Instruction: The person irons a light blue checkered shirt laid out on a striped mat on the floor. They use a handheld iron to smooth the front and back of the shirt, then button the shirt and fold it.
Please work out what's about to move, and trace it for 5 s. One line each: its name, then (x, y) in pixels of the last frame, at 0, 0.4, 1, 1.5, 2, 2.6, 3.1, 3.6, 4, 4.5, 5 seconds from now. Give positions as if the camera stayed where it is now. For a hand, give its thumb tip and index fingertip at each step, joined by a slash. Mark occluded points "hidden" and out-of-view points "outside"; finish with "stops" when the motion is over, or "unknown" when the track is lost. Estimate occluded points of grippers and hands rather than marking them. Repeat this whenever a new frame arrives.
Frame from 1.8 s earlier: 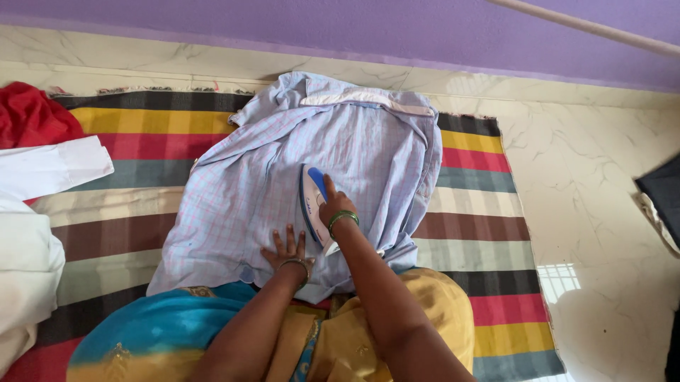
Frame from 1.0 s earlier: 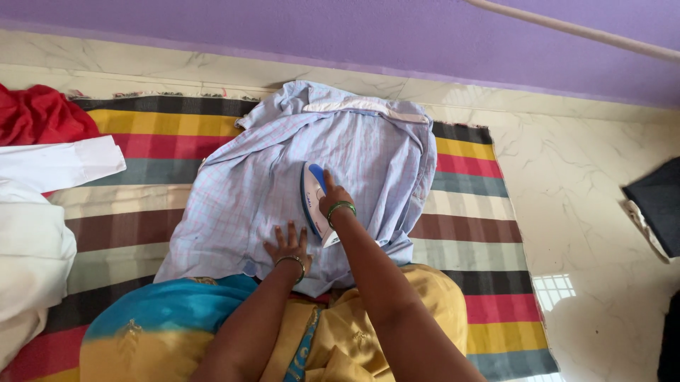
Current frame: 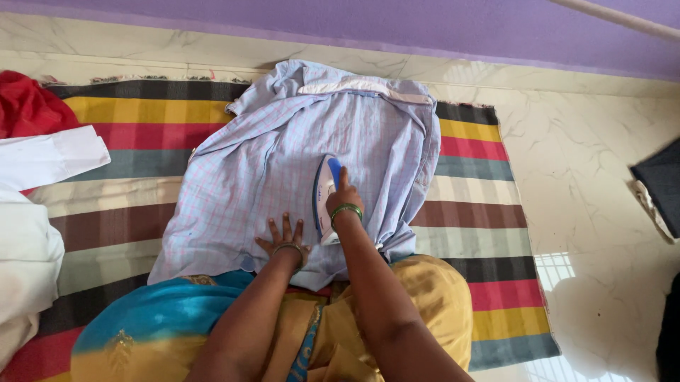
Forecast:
blue and white clothes iron: (328, 196) (338, 171) (333, 188) (334, 197) (337, 174) (336, 149) (341, 155) (323, 232) (315, 217) (313, 203) (324, 223)
left hand: (310, 246)/(301, 220) (311, 247)/(303, 221) (310, 247)/(301, 220) (308, 258)/(302, 227) (293, 274)/(304, 225) (317, 254)/(300, 225) (287, 214)/(268, 189) (268, 206)/(256, 185) (276, 213)/(261, 191) (277, 210)/(259, 190) (292, 226)/(275, 199)
right hand: (335, 193)/(347, 166) (342, 162)/(358, 140) (341, 187)/(345, 154) (342, 194)/(347, 162) (346, 170)/(352, 140) (344, 146)/(351, 116) (350, 152)/(354, 121) (335, 230)/(332, 195) (326, 219)/(324, 185) (323, 206)/(321, 172) (334, 225)/(334, 190)

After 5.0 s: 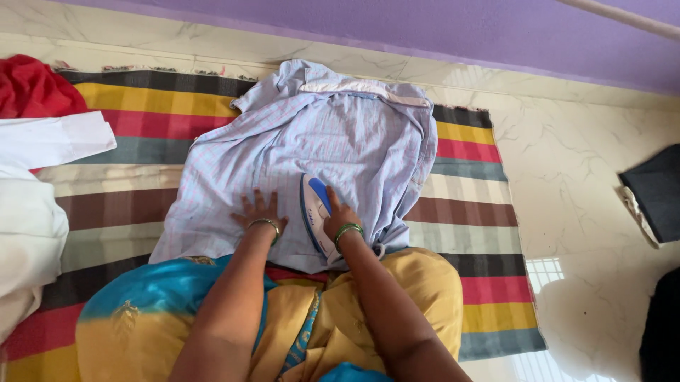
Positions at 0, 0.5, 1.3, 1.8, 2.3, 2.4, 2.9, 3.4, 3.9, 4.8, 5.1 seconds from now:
blue and white clothes iron: (319, 216) (324, 201) (322, 219) (320, 219) (319, 191) (319, 191) (319, 217) (316, 209) (320, 182) (319, 217) (320, 202)
left hand: (288, 218)/(272, 191) (305, 246)/(288, 213) (305, 253)/(289, 216) (308, 258)/(289, 217) (310, 259)/(289, 217) (311, 259)/(289, 217) (311, 243)/(288, 211) (312, 252)/(294, 213) stops
right hand: (329, 218)/(330, 185) (332, 203)/(340, 171) (334, 220)/(332, 186) (331, 220)/(331, 186) (330, 192)/(331, 159) (329, 191)/(331, 159) (328, 219)/(328, 185) (326, 213)/(330, 180) (329, 180)/(336, 151) (330, 220)/(332, 187) (330, 206)/(334, 173)

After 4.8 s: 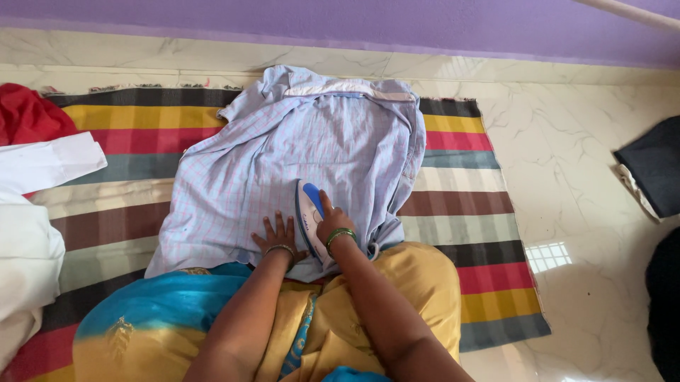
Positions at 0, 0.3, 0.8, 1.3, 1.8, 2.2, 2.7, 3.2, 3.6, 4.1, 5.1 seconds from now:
blue and white clothes iron: (312, 221) (311, 202) (312, 186) (313, 226) (312, 215) (312, 187) (311, 198) (316, 226) (315, 208) (314, 183) (380, 179)
right hand: (323, 223)/(323, 189) (322, 208)/(323, 175) (322, 189)/(326, 157) (322, 221)/(322, 187) (322, 218)/(323, 185) (321, 189)/(327, 158) (321, 197)/(325, 164) (325, 224)/(325, 191) (321, 214)/(326, 181) (322, 187)/(329, 157) (377, 186)/(392, 177)

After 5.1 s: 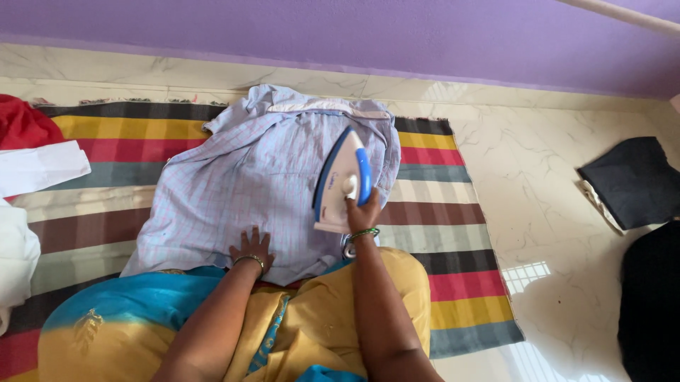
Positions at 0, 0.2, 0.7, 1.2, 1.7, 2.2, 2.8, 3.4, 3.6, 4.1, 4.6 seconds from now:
blue and white clothes iron: (343, 185) (398, 175) (431, 189) (427, 205) (436, 224) stops
light blue checkered shirt: (272, 186) (272, 186) (272, 186) (272, 186) (272, 186) (272, 186) (281, 190) (317, 187) (308, 237) (306, 230) (303, 221)
left hand: (274, 256)/(268, 234) (277, 261)/(269, 232) (277, 260)/(269, 233) (275, 257)/(266, 230) (275, 257)/(266, 229) (203, 224)/(166, 214) (178, 230)/(154, 228) (252, 277)/(255, 266) (285, 274)/(305, 266) (245, 208)/(209, 184) (216, 162)/(206, 161)
right hand: (349, 196)/(363, 187) (402, 192)/(413, 185) (431, 204)/(441, 203) (428, 220)/(440, 215) (429, 230)/(435, 225) (410, 246)/(418, 251) (344, 226)/(360, 231) (386, 228)/(379, 226) (360, 226)/(359, 237) (372, 191)/(390, 188) (393, 180)/(389, 178)

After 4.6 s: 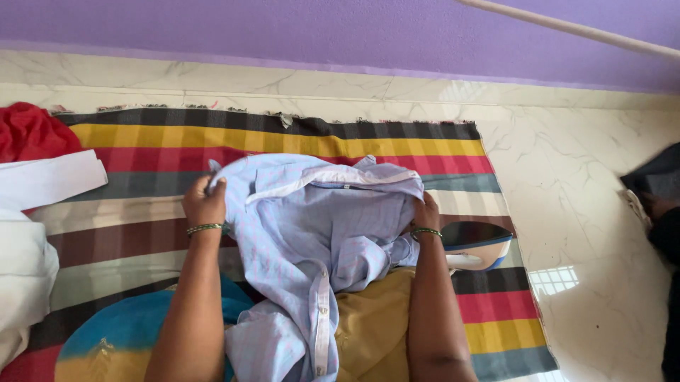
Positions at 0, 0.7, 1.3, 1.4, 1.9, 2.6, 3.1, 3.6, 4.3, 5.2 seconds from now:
light blue checkered shirt: (317, 239) (297, 190) (298, 194) (297, 194) (292, 200) (293, 202) (296, 193) (292, 192) (291, 190) (286, 186)
left hand: (224, 180)/(215, 178) (243, 170)/(221, 148) (276, 243)/(251, 224) (271, 239)/(246, 222) (264, 233)/(248, 230) (275, 217)/(274, 211) (279, 245)/(269, 232) (273, 258)/(262, 238) (293, 241)/(293, 221) (327, 284)/(334, 280)
right hand: (413, 194)/(408, 192) (377, 174)/(379, 155) (353, 242)/(363, 238) (341, 246)/(348, 236) (360, 230)/(368, 225) (366, 209)/(370, 209) (353, 241)/(353, 234) (354, 240)/(350, 233) (344, 236)/(350, 230) (325, 243)/(322, 235)

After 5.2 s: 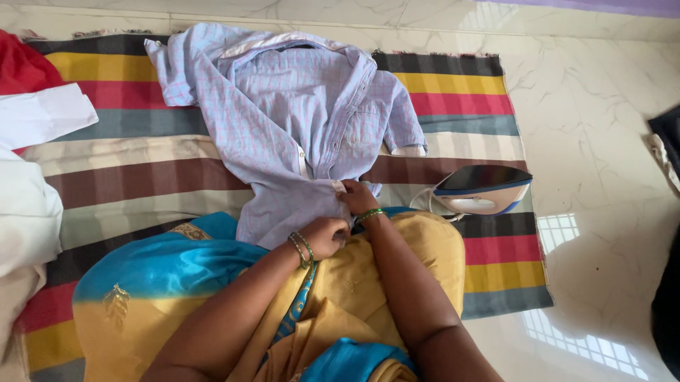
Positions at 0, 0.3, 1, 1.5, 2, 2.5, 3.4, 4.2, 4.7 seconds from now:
left hand: (339, 237)/(346, 233) (313, 188)/(314, 183) (320, 189)/(318, 187) (320, 189)/(319, 183) (318, 188)/(320, 187) (320, 190)/(318, 188) (307, 198)/(306, 192) (306, 214)/(313, 210) (309, 211)/(314, 207)
right hand: (337, 194)/(334, 186) (340, 187)/(341, 182) (327, 195)/(332, 186) (327, 190)/(326, 185) (327, 187)/(325, 183) (326, 193)/(328, 188) (324, 196)/(331, 192) (347, 214)/(354, 216) (352, 209)/(356, 210)

